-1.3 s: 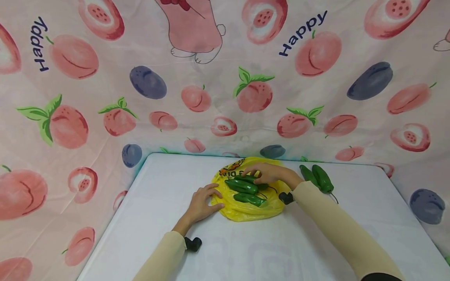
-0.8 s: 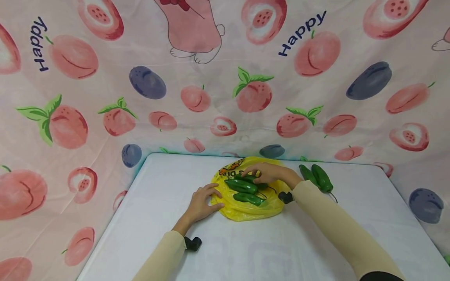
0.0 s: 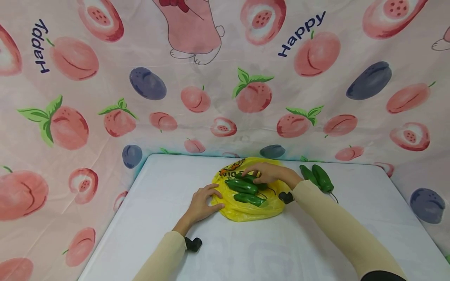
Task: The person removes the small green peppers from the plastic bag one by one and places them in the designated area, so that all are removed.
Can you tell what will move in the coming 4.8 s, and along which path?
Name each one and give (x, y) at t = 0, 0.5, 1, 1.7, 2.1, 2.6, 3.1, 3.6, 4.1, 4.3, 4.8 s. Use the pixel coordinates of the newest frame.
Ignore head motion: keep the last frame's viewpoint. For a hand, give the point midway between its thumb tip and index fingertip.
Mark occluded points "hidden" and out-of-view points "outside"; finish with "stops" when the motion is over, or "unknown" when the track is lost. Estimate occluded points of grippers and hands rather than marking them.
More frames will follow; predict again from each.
small green pepper: (250, 180) (251, 178) (250, 171) (251, 169) (257, 167) (270, 164) (288, 163) (306, 163) (323, 165) (328, 166) (336, 170)
right hand: (249, 180) (249, 177) (249, 170) (250, 166) (256, 164) (270, 161) (289, 160) (307, 161) (324, 163) (329, 163) (338, 166)

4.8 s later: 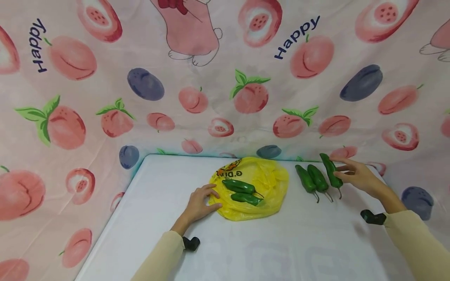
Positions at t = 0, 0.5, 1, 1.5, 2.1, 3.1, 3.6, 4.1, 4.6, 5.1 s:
small green pepper: (331, 170) (334, 174) (332, 178) (331, 179) stops
right hand: (333, 166) (334, 170) (331, 173) (328, 175) (327, 174) (330, 176) (332, 174) (327, 173) (313, 169) (296, 165)

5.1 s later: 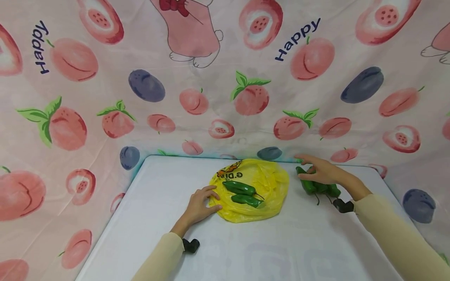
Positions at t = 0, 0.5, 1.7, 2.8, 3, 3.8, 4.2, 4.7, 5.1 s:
small green pepper: (240, 188) (240, 188) (240, 188) (240, 188) (239, 187) (240, 188) (239, 187) (240, 184) (239, 175)
right hand: (296, 167) (284, 165) (251, 169) (235, 184) (235, 185) (237, 188) (237, 188) (236, 183) (236, 176)

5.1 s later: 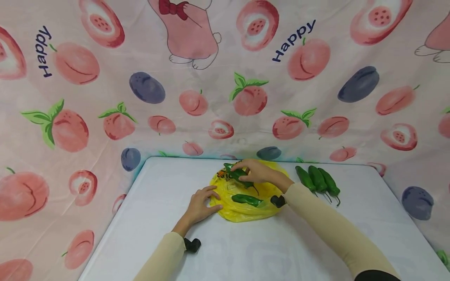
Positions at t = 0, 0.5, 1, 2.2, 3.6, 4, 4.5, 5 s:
small green pepper: (239, 175) (242, 170) (251, 172) (290, 192) (313, 211) stops
right hand: (236, 176) (239, 169) (249, 172) (289, 190) (312, 205) stops

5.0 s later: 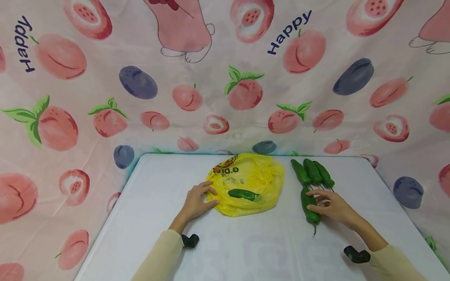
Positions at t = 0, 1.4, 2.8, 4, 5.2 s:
small green pepper: (309, 205) (312, 219) stops
right hand: (307, 201) (313, 195) (293, 172) (259, 172) (239, 188)

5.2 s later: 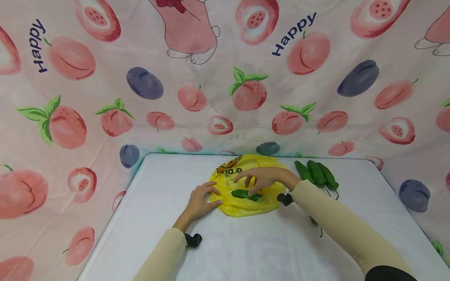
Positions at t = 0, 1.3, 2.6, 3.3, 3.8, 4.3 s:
small green pepper: (245, 194) (246, 194) (246, 190) (244, 179) (241, 171) (242, 170)
right hand: (242, 188) (244, 196) (243, 188) (240, 174) (239, 167) (241, 167)

